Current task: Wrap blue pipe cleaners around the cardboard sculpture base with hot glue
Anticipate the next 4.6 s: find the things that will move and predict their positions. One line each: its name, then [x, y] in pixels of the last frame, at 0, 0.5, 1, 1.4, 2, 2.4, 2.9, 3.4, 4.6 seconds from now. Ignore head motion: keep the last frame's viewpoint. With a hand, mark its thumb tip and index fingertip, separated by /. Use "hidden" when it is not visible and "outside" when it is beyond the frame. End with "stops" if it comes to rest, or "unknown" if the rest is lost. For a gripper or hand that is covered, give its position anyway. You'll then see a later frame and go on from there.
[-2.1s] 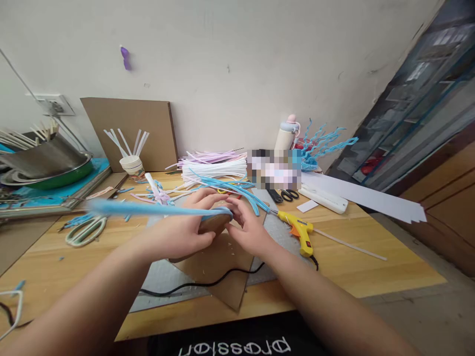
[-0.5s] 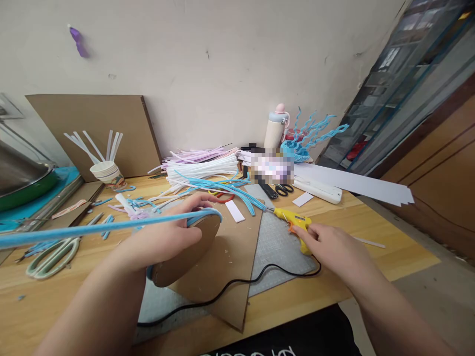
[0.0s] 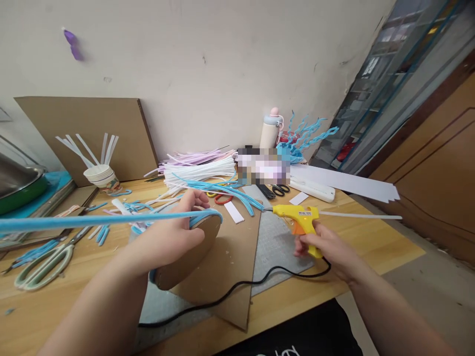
yellow hot glue gun: [301, 217] [275, 220] [265, 227] [260, 226] [258, 223] [256, 225] [250, 229] [262, 222] [258, 222]
long blue pipe cleaner: [111, 220] [110, 198] [116, 199] [125, 164] [123, 172] stops
left hand: [198, 232]/[210, 207] [209, 210]/[214, 210] [210, 209]/[219, 208] [204, 202]/[217, 207] [201, 202]/[215, 209] stops
right hand: [297, 234]/[294, 232] [273, 237]/[263, 237] [252, 235]/[251, 242] [251, 227]/[249, 242] [247, 224]/[250, 238] [245, 229]/[249, 244] [241, 234]/[245, 250] [251, 224]/[251, 238] [249, 224]/[255, 237]

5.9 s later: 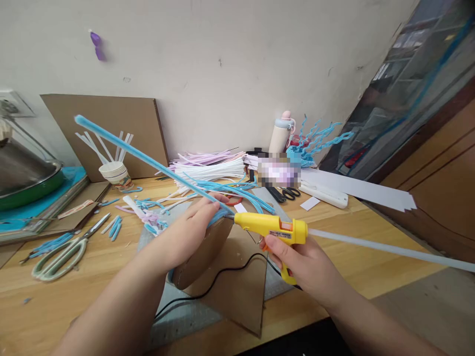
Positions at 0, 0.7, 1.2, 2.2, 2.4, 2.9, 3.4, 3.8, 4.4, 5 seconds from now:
yellow hot glue gun: [275, 229] [273, 235] [272, 252] [280, 228] [284, 227] stops
round cardboard sculpture base with decorated white stem: [202, 247] [201, 250] [201, 251] [204, 248] [207, 247] [213, 238] [213, 238] [217, 239] [219, 252] [222, 256]
long blue pipe cleaner: [154, 163] [160, 160] [161, 158] [130, 180] [137, 214] [150, 230] [148, 222] [149, 252] [149, 296] [175, 299]
left hand: [217, 200]/[233, 203] [217, 198]/[236, 201] [217, 197]/[235, 199] [226, 225]/[236, 204] [223, 227]/[232, 201] [224, 237]/[239, 206] [220, 237]/[237, 205] [228, 237]/[242, 209] [212, 254]/[216, 250] [209, 262]/[210, 270]
right hand: [264, 234]/[263, 246] [259, 243]/[271, 262] [256, 256]/[264, 269] [276, 219]/[280, 231] [247, 220]/[236, 209] [243, 230]/[236, 223] [244, 231]/[235, 224] [245, 235]/[235, 229] [251, 250]/[238, 255] [236, 252]/[225, 242]

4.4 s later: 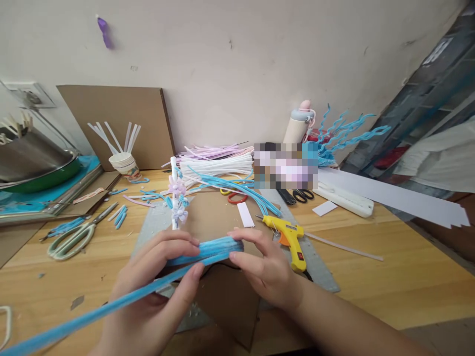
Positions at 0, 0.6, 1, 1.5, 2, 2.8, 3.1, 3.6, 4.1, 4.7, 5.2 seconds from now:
round cardboard sculpture base with decorated white stem: [206, 259] [206, 265] [206, 267] [202, 266] [210, 267] [206, 258] [207, 264] [206, 265] [217, 262] [217, 267] [216, 270]
long blue pipe cleaner: [119, 303] [145, 310] [142, 321] [90, 322] [123, 330] [165, 235] [169, 239] [170, 247] [197, 220] [199, 217] [200, 224]
left hand: [195, 262]/[199, 258] [191, 269]/[190, 280] [192, 272]/[191, 286] [180, 269]/[180, 277] [199, 269]/[200, 277] [194, 266]/[200, 246] [203, 267]/[199, 253] [203, 258]/[202, 248] [240, 302]/[210, 226] [240, 291]/[211, 228] [226, 300]/[215, 239]
right hand: [245, 258]/[227, 263] [224, 261]/[212, 248] [218, 265]/[209, 254] [220, 260]/[214, 253] [222, 263]/[217, 259] [233, 247]/[229, 242] [237, 253]/[233, 248] [236, 281]/[235, 272] [225, 270]/[230, 260] [223, 274]/[229, 261] [223, 287]/[233, 273]

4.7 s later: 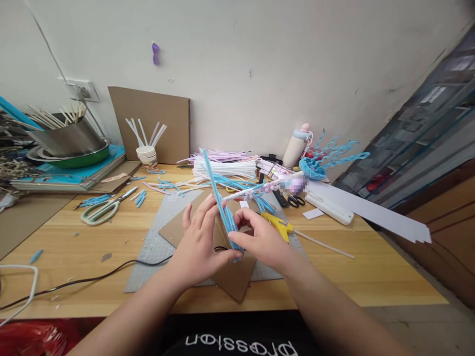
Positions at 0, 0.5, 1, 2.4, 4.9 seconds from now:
long blue pipe cleaner: [217, 196] [218, 200] [208, 197] [292, 294] [295, 296]
left hand: [241, 251]/[225, 204] [230, 255]/[228, 210] [226, 243]/[225, 207] [235, 247]/[234, 216] [239, 250]/[230, 216]
right hand: [231, 235]/[236, 228] [230, 244]/[238, 235] [226, 241]/[234, 234] [285, 229]/[297, 248] unknown

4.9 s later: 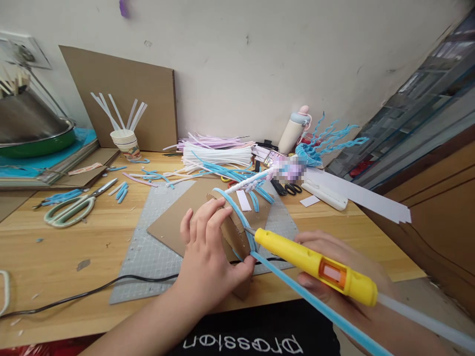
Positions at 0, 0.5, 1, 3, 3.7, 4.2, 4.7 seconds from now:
yellow hot glue gun: hidden hidden hidden [326, 290] [312, 290] [317, 296] hidden
long blue pipe cleaner: [315, 303] [314, 302] [315, 303] [319, 302] [299, 303] [290, 305] [291, 305]

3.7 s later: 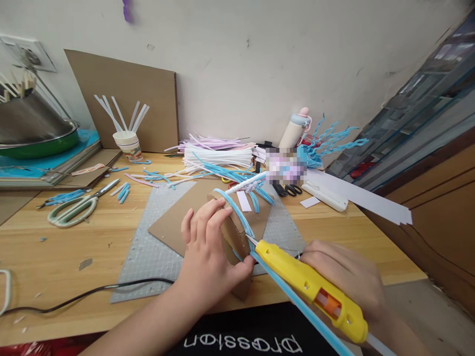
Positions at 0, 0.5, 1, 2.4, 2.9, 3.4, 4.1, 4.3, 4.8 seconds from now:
yellow hot glue gun: [310, 288] [314, 295] hidden [325, 220] [330, 270] [335, 283] [334, 294] stops
round cardboard sculpture base with decorated white stem: [233, 233] [233, 234] [234, 233] [237, 231] [243, 231] stops
long blue pipe cleaner: [298, 303] [289, 304] [290, 304] [338, 303] [327, 307] [314, 308] [305, 307] stops
left hand: [243, 249]/[233, 213] [243, 249]/[233, 213] [243, 249]/[234, 212] [246, 244]/[236, 211] [255, 250]/[249, 217] stops
right hand: [305, 268]/[306, 280] [291, 282]/[312, 290] unknown

